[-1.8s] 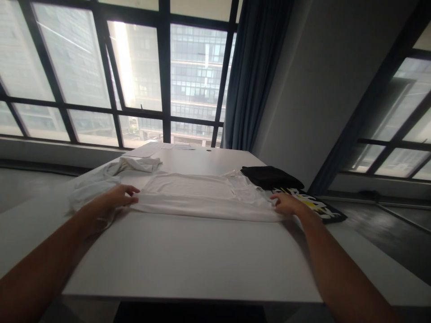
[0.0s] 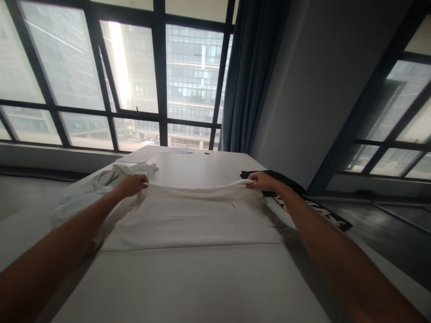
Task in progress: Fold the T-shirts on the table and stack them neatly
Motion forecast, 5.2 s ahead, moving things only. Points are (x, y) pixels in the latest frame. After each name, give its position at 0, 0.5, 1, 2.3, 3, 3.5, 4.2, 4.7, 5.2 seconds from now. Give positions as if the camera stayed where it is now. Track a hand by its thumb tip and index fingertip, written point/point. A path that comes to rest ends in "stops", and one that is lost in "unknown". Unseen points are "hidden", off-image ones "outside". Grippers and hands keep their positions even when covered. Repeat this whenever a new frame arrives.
white T-shirt: (195, 215) (198, 224) (196, 223) (181, 212) (182, 199) (188, 210) (205, 200) (211, 205) (211, 212)
left hand: (146, 186)/(146, 186) (139, 205)/(136, 205) (143, 207)/(140, 210) (136, 208)/(139, 199) (151, 210)/(156, 207) (163, 222)/(164, 226) (182, 236)/(190, 235) (182, 232)/(190, 231) (191, 238)/(191, 239)
right hand: (247, 188)/(250, 186) (256, 204)/(259, 207) (255, 202)/(260, 215) (219, 192)/(221, 187) (204, 184)/(207, 180) (202, 178)/(209, 176) (215, 193)/(217, 190) (241, 225)/(228, 220) (238, 230)/(237, 232)

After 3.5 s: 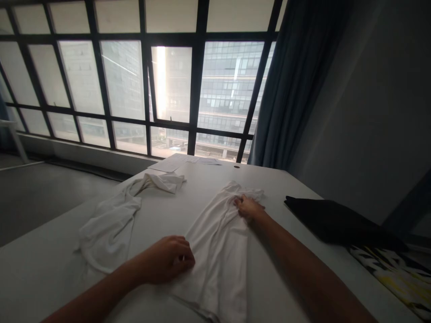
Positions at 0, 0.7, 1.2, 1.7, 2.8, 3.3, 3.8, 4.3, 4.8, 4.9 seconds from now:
white T-shirt: (219, 242) (251, 242) (269, 269) (285, 307) (274, 280) outside (247, 270) (254, 268) outside outside
left hand: (191, 264)/(192, 270) (218, 301)/(228, 298) (215, 286)/(226, 286) (236, 319)/(233, 312) (219, 281)/(224, 280) (231, 302)/(225, 292) (217, 239)/(211, 221) (232, 271)/(231, 248) (235, 280)/(228, 272) (230, 273)/(225, 259)
right hand: (234, 199)/(242, 196) (255, 225)/(256, 219) (304, 294)/(280, 278) (313, 317)/(305, 315) (303, 293)/(279, 267) (319, 318)/(302, 308) (265, 256)/(263, 236) (270, 248)/(264, 231) (274, 279)/(275, 281) (278, 287)/(274, 274)

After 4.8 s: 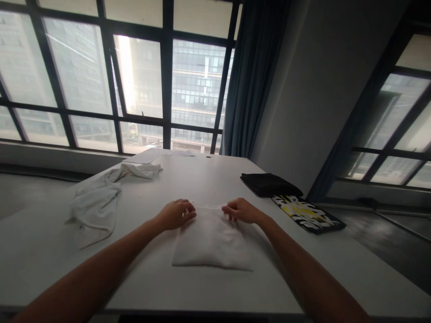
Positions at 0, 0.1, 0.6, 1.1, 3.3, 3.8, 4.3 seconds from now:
white T-shirt: (211, 237) (210, 239) (211, 225) (216, 223) hidden (310, 213) (310, 213)
white T-shirt: (102, 196) (102, 196) (102, 196) (102, 196) (102, 196) (129, 197) (159, 198)
left hand: (197, 215)/(194, 216) (195, 214)/(193, 211) (192, 196)/(190, 195) (206, 224)/(207, 212) (191, 214)/(190, 206) unknown
right hand: (220, 211)/(223, 216) (223, 216)/(224, 213) (228, 202)/(226, 199) (214, 211)/(215, 203) unknown

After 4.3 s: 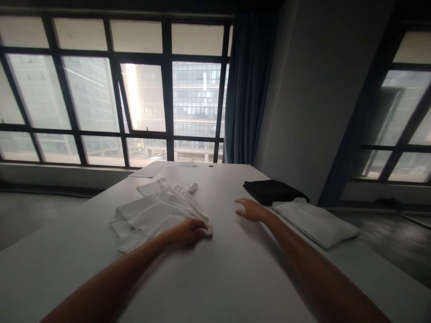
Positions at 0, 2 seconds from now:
white T-shirt: (162, 214) (200, 237)
left hand: (204, 234)/(205, 232) (148, 231)/(152, 229)
right hand: (237, 212)/(235, 202) (238, 224)/(238, 214)

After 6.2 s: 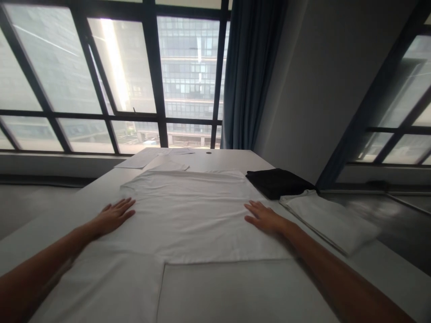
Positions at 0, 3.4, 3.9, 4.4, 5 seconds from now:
white T-shirt: (192, 220) (193, 201) (195, 209) (193, 220) (198, 218)
right hand: (246, 216)/(246, 204) (266, 208)/(274, 203) (283, 217)/(276, 205) (284, 222)/(282, 212) (264, 216)/(264, 213)

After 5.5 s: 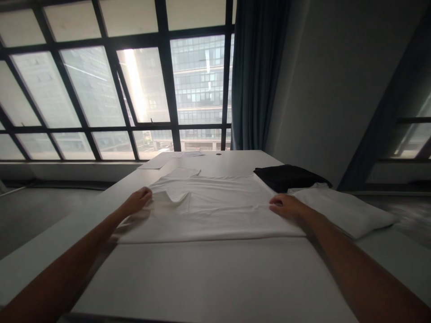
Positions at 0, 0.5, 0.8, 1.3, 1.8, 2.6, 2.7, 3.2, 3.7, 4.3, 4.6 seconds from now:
white T-shirt: (209, 206) (210, 206) (207, 208) (203, 208) (202, 223) (212, 225) (216, 226) (207, 211) (205, 223) (206, 224) (199, 226)
left hand: (152, 194)/(152, 197) (151, 204)/(146, 198) (132, 220)/(125, 222) (122, 223)/(119, 220) (95, 256)/(100, 247) (173, 179)/(170, 178) (175, 180)/(172, 177) (164, 158)/(163, 157) (155, 194)/(150, 200) (157, 197)/(154, 198) (156, 205)/(153, 205)
right hand: (271, 208)/(270, 205) (271, 208)/(271, 206) (268, 208)/(269, 206) (268, 207)/(269, 206) (282, 226)/(282, 219) (257, 190)/(253, 188) unknown

